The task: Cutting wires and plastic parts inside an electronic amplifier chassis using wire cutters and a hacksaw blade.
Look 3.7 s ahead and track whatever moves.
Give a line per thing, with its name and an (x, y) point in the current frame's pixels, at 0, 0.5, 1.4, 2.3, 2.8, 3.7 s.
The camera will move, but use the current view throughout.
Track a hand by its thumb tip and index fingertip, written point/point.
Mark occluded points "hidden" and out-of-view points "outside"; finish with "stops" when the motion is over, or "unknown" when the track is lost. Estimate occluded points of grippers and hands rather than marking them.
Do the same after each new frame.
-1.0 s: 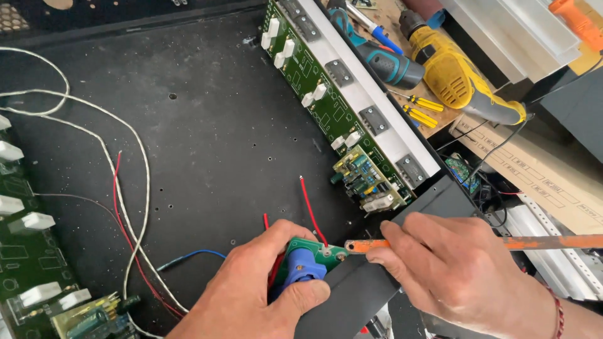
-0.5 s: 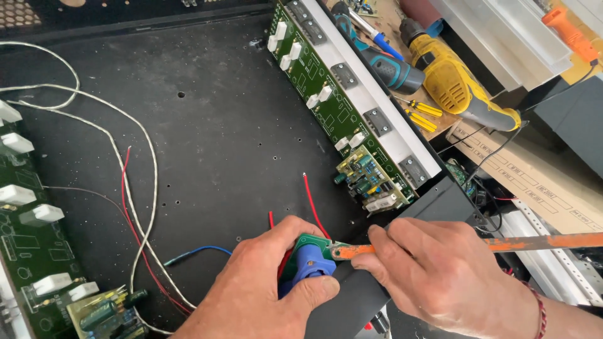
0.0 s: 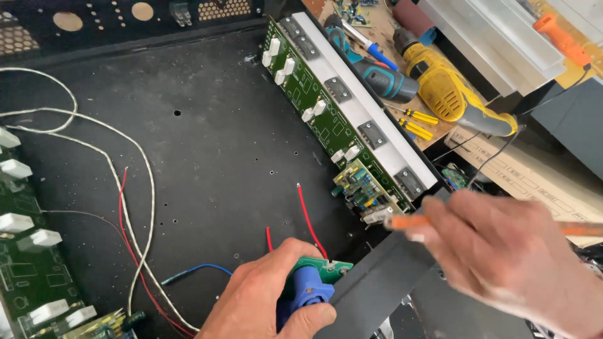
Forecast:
orange hacksaw blade: (565, 228) (493, 244) (500, 223) (498, 237) (595, 226) (599, 202)
right hand: (404, 224)/(431, 211) (359, 279)/(371, 244) (358, 274)/(395, 265) (360, 278)/(376, 246) (416, 224)/(459, 222) (408, 186)/(457, 197)

